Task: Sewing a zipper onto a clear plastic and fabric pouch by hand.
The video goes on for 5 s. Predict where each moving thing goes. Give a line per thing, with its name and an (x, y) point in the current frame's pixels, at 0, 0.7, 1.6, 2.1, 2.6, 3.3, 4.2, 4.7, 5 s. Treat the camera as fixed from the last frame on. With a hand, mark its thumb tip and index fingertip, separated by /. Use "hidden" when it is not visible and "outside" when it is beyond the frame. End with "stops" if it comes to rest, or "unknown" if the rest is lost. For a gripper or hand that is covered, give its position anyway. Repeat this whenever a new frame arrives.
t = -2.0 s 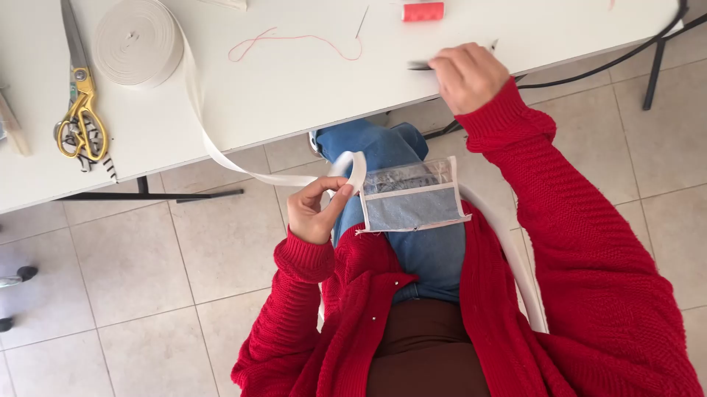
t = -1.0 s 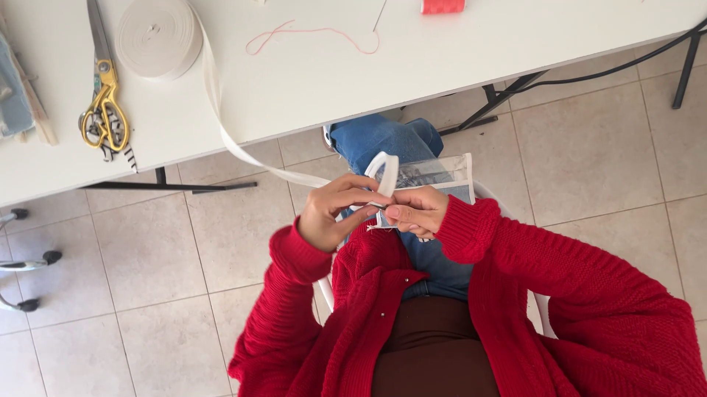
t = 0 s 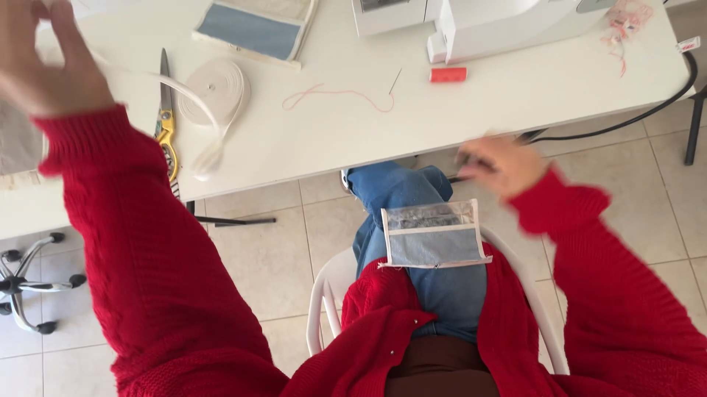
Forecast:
clear plastic and blue fabric zipper pouch: (433, 235) (433, 235) (437, 253) (443, 259) (443, 256) (420, 252) (463, 230) stops
short strip of cream binding tape: (406, 214) (422, 230) (504, 239) (463, 232) (455, 230) (418, 236) (423, 249) (412, 252) (410, 255)
small dark thread snips: (468, 163) (541, 102) hidden hidden hidden hidden hidden hidden hidden
roll of cream binding tape: (213, 93) (231, 137) stops
left hand: (54, 2)/outside (402, 252)/(396, 242) (433, 240)/(427, 231) (421, 317)/(429, 292) (407, 246)/(400, 224) (401, 244)/(402, 228) (408, 257)/(409, 249) (399, 254)/(396, 247) (411, 265)/(407, 252)
right hand: (464, 175)/(461, 158) (425, 302)/(419, 197) (487, 256)/(489, 242) (460, 244)/(455, 227) (455, 232)/(450, 208) (424, 232)/(422, 237) (420, 253)/(423, 253) (409, 244)/(411, 249) (415, 252)/(418, 253)

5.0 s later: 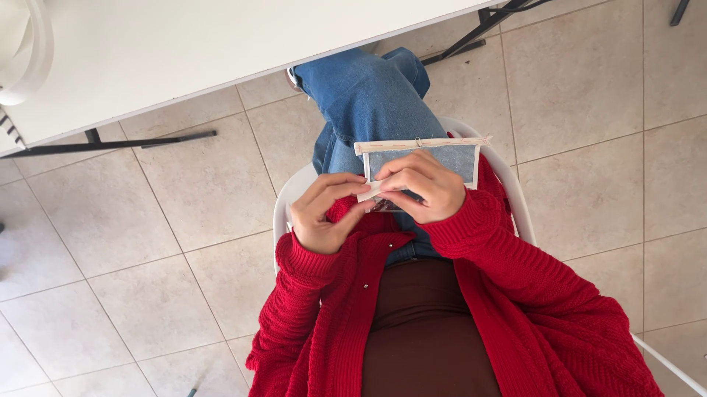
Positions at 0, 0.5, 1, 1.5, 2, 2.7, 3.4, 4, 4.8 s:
short strip of cream binding tape: (371, 191) (371, 190) (372, 187) (371, 190) (380, 191) (373, 195) (372, 195) (355, 202) (349, 206)
left hand: (372, 201)/(367, 188) (366, 201)/(359, 194) (365, 192)/(355, 191) (369, 191)/(354, 195) (370, 196)/(365, 191) (379, 201)/(365, 195) (368, 196)/(354, 195) (371, 200)/(365, 195) (371, 194)/(363, 196)
right hand: (377, 186)/(381, 187) (379, 190)/(386, 193) (383, 190)/(388, 191) (381, 183)/(380, 185) (381, 193)/(385, 185) (380, 196)/(386, 189) (388, 192)/(393, 190) (393, 193)/(400, 192) (396, 191)/(405, 193)

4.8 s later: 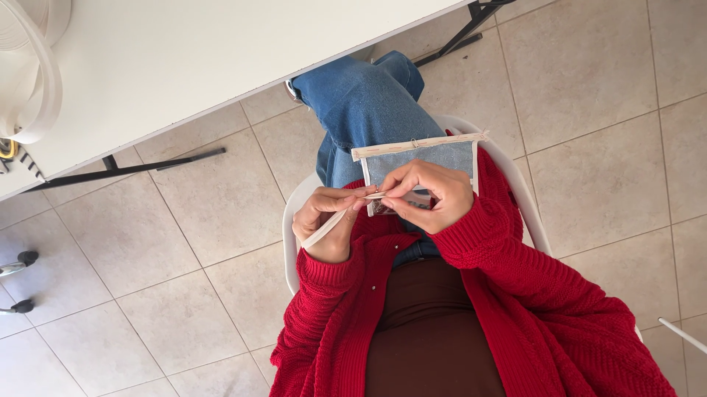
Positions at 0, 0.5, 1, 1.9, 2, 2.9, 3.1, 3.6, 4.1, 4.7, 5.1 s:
short strip of cream binding tape: (340, 214) (335, 214) (335, 220) (337, 224) (336, 222) (329, 223) (326, 222) (327, 218) (327, 218) (320, 222) (364, 183)
left hand: (363, 201)/(354, 203) (380, 202)/(371, 199) (364, 202)/(361, 200) (366, 204)/(361, 202) (371, 203)/(363, 197) (388, 203)/(381, 197) (374, 200)/(372, 196) (388, 199)/(380, 195) (371, 196)/(367, 194) (375, 198)/(360, 202) (321, 191)/(312, 193)
right hand: (383, 196)/(392, 198) (382, 197)/(390, 202) (386, 194)/(394, 199) (389, 195)/(396, 197) (390, 198)/(397, 201) (389, 194)/(396, 200) (392, 193)/(398, 197) (395, 193)/(402, 195) (395, 191)/(405, 193) (395, 192)/(406, 188) (458, 176)/(467, 162)

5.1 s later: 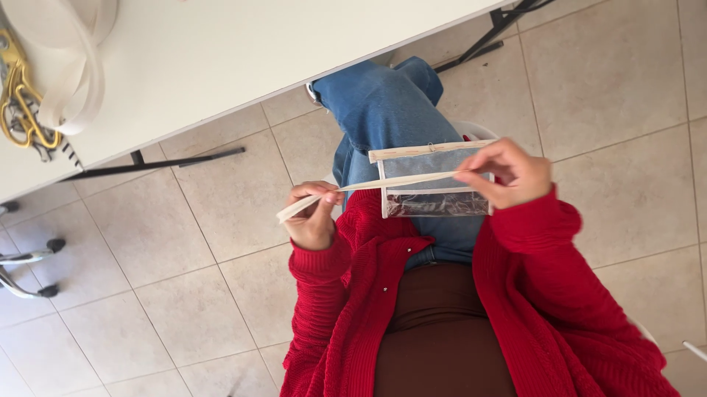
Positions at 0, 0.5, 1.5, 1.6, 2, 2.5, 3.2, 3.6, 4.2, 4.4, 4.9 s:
clear plastic and blue fabric zipper pouch: (433, 182) (433, 182) (433, 182) (427, 180) (405, 176) (416, 179) (397, 206) (394, 206) (402, 202) (398, 203) (408, 200)
short strip of cream binding tape: (376, 184) (428, 212) (515, 128) (502, 134) (508, 120) (428, 177) (424, 183) (455, 167) (441, 202) (436, 201) (443, 180)
left hand: (333, 191)/(323, 193) (411, 216)/(408, 214) (358, 143)/(370, 141) (387, 175)/(373, 153) (364, 218)/(361, 200) (428, 236)/(423, 232) (365, 212)/(382, 194) (365, 221)/(379, 205) (340, 197)/(369, 183) (381, 204)/(382, 190) (382, 192)/(376, 184)
right hand: (470, 180)/(479, 166) (428, 221)/(421, 189) (490, 130)/(493, 124) (480, 150)/(490, 138) (454, 146)/(486, 107) (412, 183)/(418, 178) (421, 188)/(425, 180) (451, 183)/(450, 173) (436, 193)/(440, 197) (431, 186)/(437, 193) (432, 190)/(436, 177)

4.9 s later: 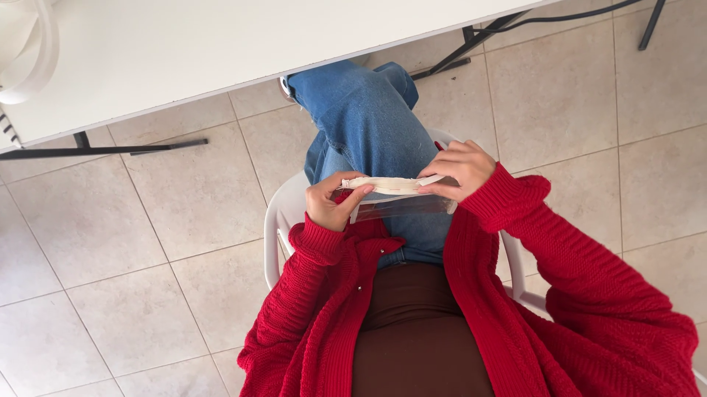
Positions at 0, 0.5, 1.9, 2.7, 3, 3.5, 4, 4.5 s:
clear plastic and blue fabric zipper pouch: (400, 196) (403, 192) (406, 193) (407, 192) (399, 193) (368, 163) (413, 190) (412, 190)
short strip of cream binding tape: (431, 180) (430, 179) (373, 164) (378, 159) (400, 157) (363, 166) (413, 152) (419, 201)
left hand: (372, 188)/(367, 180) (369, 183)/(363, 174) (380, 174)/(367, 160) (358, 171)/(354, 166) (333, 185)/(330, 181) (413, 246)/(416, 246) (373, 166)/(348, 135) (385, 195)/(389, 190)
right hand: (420, 189)/(424, 177) (415, 178)/(428, 171) (376, 160)/(376, 158) (392, 158)/(393, 152) (448, 148)/(446, 137) (414, 222)/(408, 143) (434, 166)/(424, 150) (449, 215)/(457, 226)

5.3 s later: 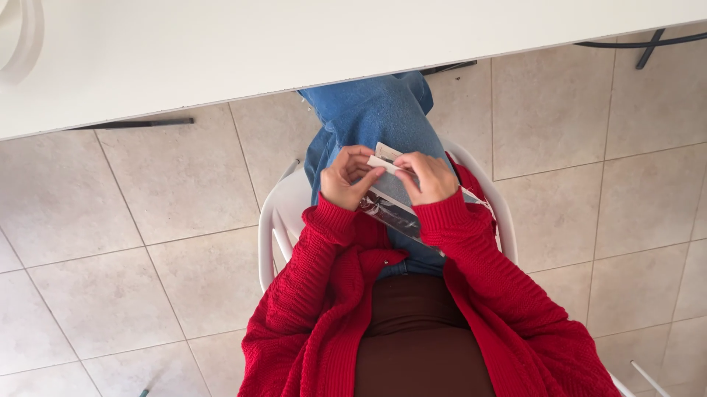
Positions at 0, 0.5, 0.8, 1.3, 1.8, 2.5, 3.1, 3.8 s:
clear plastic and blue fabric zipper pouch: (395, 198) (399, 197) (402, 197) (432, 231) (414, 245) (414, 236) (409, 239) (408, 239)
short strip of cream binding tape: (384, 165) (396, 164) (398, 161) (409, 199) (403, 248) (401, 244) (397, 249) (396, 249)
left hand: (383, 169)/(371, 152) (377, 155)/(384, 158) (381, 148)/(385, 154) (391, 196)/(400, 205) (406, 202)/(402, 196) (403, 211)/(388, 197) (397, 213)/(384, 195) (391, 209)/(385, 202)
right hand: (394, 172)/(396, 164) (401, 168)/(405, 160) (398, 169)/(403, 158) (405, 223)/(418, 206) (400, 209)/(414, 206) (412, 202)/(413, 197) (408, 206)/(410, 202) (407, 206)/(409, 204)

